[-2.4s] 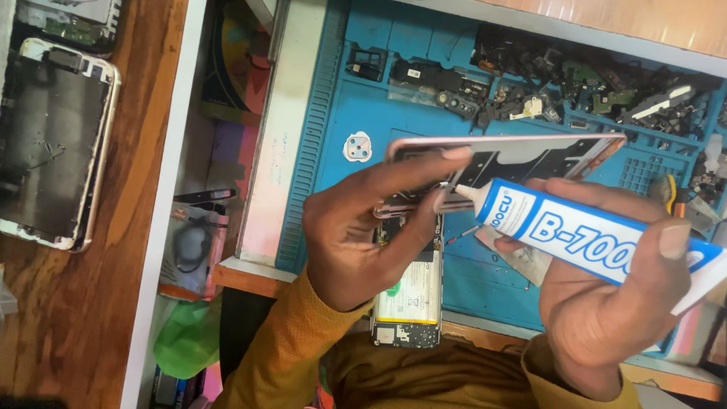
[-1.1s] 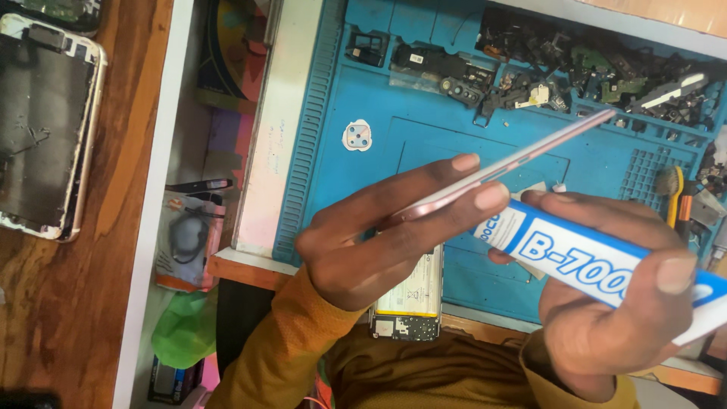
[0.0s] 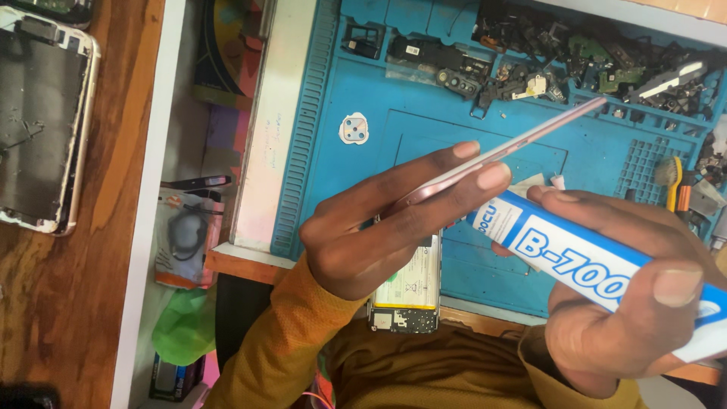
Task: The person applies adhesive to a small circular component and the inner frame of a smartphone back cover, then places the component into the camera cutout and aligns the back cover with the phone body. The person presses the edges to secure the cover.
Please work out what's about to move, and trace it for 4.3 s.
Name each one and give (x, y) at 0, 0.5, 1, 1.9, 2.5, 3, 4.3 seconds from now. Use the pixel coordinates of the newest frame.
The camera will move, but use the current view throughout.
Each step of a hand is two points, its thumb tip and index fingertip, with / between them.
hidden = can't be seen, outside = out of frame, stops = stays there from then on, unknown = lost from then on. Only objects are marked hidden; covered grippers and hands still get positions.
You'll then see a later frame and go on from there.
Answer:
blue and white B-7000 glue tube: (585, 261) (602, 258) (593, 255) (584, 265) (583, 266) (588, 262) (594, 261)
left hand: (454, 203)/(489, 173) (451, 201)/(487, 174) (454, 201)/(495, 179) (464, 208)/(500, 181) stops
right hand: (635, 268)/(577, 213) (663, 266)/(590, 212) (661, 261)/(584, 210) (603, 273)/(593, 216) (606, 277)/(588, 215) (622, 274)/(594, 212) (564, 262)/(655, 243)

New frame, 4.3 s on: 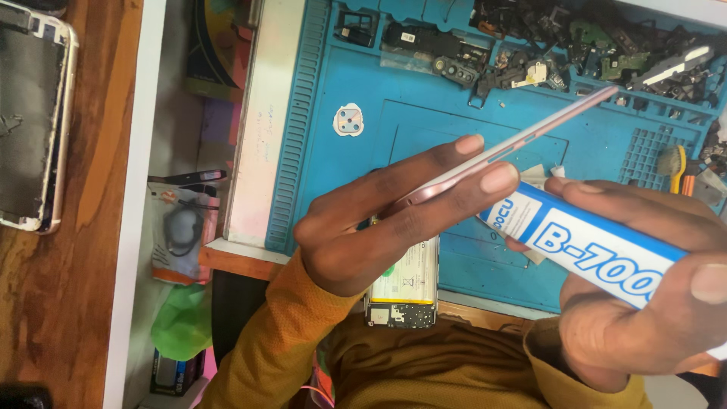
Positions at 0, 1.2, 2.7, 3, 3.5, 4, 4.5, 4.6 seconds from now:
left hand: (464, 208)/(501, 178) (462, 211)/(492, 179) (464, 217)/(493, 186) (463, 220)/(494, 192) (463, 224)/(497, 193) (465, 220)/(496, 190) (463, 219)/(495, 190) (457, 217)/(489, 185)
right hand: (568, 257)/(665, 238) (572, 243)/(633, 207) (564, 256)/(635, 199) (564, 247)/(627, 215) (580, 252)/(656, 223) (575, 248)/(684, 251) (577, 255)/(636, 202) (592, 266)/(619, 199)

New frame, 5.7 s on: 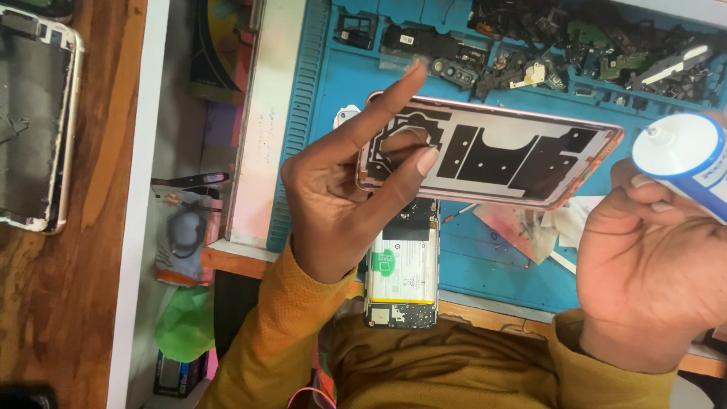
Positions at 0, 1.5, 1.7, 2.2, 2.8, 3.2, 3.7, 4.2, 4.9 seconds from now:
pink phone back cover: (488, 153) (489, 160) (487, 158) (486, 157) (483, 160) (489, 205) (511, 195) (499, 194) (499, 194)
blue and white B-7000 glue tube: (695, 165) (682, 160) (678, 160) (677, 159) (668, 185) (675, 210) (700, 149) (358, 102) (453, 174)
small white glue cap: (556, 172) (556, 172) (556, 172) (556, 172) (556, 172) (556, 172) (556, 172) (568, 174) (592, 178)
left hand: (422, 163)/(407, 89) (414, 156)/(407, 77) (427, 165)/(406, 80) (404, 156)/(402, 81) (441, 184)/(446, 141) (492, 199)/(532, 149) (558, 210)/(623, 108) (290, 84)/(402, 93) (483, 179)/(493, 121)
right hand: (719, 173)/(687, 172) outside/(673, 159) (725, 165)/(675, 154) (725, 166)/(665, 153) outside/(671, 172) outside/(698, 165) outside (577, 165)/(586, 147) (597, 205)/(615, 159)

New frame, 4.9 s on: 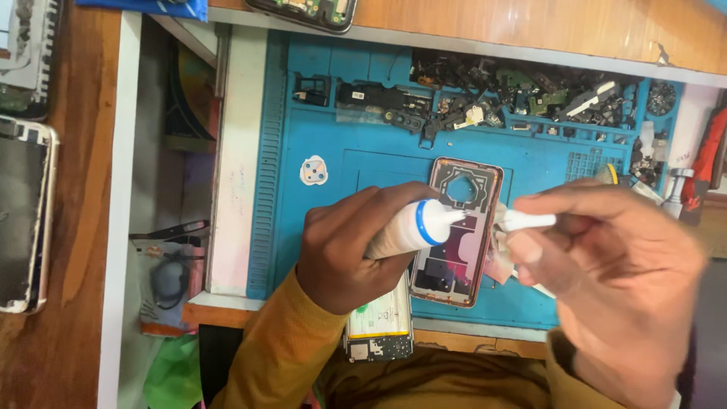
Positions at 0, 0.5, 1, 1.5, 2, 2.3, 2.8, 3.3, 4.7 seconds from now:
pink phone back cover: (457, 234) (457, 234) (457, 234) (457, 234) (457, 234) (457, 234) (457, 234) (457, 234) (442, 230)
blue and white B-7000 glue tube: (403, 231) (403, 237) (403, 237) (406, 239) (417, 248) (414, 248) (613, 157) (598, 135) (592, 130)
small white glue cap: (528, 220) (519, 217) (518, 221) (517, 225) (485, 245) (485, 241) outside (677, 59) (648, 66)
left hand: (432, 231)/(429, 187) (435, 238)/(432, 193) (436, 241)/(433, 192) (434, 242)/(434, 194) (432, 249)/(440, 196) (436, 248)/(439, 194) (384, 224)/(366, 189) (253, 135)/(244, 119) (411, 237)/(395, 155)
right hand: (525, 252)/(536, 212) (521, 219)/(517, 195) (521, 225)/(516, 196) (517, 230)/(514, 202) (486, 247)/(485, 215) (457, 252)/(474, 185) (598, 163)/(655, 91) (590, 118)/(625, 113) (451, 215)/(463, 144)

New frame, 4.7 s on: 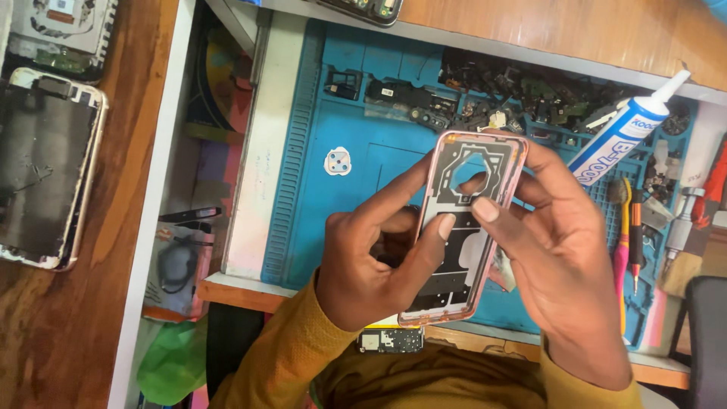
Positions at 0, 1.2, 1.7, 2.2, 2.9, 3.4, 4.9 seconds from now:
pink phone back cover: (463, 227) (531, 309) (514, 295) (483, 278) (425, 220) (418, 207) (418, 217)
small round camera lens cover: (337, 161) (337, 161) (334, 166) (368, 144) (508, 149) (457, 184) (428, 170)
left hand: (443, 227)/(434, 148) (487, 335)/(516, 262) (480, 318)/(495, 246) (459, 278)/(467, 206) (405, 211)/(397, 150) (402, 201)/(391, 139) (405, 213)/(399, 143)
right hand: (481, 208)/(494, 145) (344, 173)/(340, 142) (344, 176)/(345, 146) (373, 163)/(374, 140) (534, 179)/(538, 142) (479, 200)/(487, 159) (451, 178)/(454, 156)

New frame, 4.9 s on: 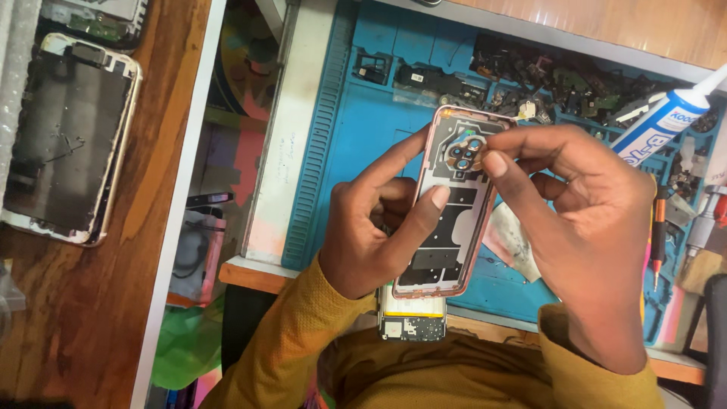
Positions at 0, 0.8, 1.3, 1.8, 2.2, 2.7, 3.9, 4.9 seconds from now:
pink phone back cover: (452, 202) (448, 205) (447, 202) (446, 203) (457, 202) (463, 205) (446, 226) (440, 225)
small round camera lens cover: (466, 152) (464, 152) (459, 152) (461, 156) (471, 156) (475, 168) (449, 178) (442, 175)
left hand: (441, 196)/(435, 124) (439, 194)/(431, 125) (435, 192)/(428, 123) (436, 191)/(431, 124) (434, 192)/(431, 123) (442, 199)/(441, 129) (429, 185)/(438, 129) (426, 183)/(435, 127)
right hand: (491, 161)/(495, 139) (484, 159)/(488, 120) (478, 152)/(483, 121) (477, 154)/(485, 125) (480, 161)/(529, 83) (487, 156)/(485, 132) (464, 183)/(467, 137) (462, 181)/(461, 137)

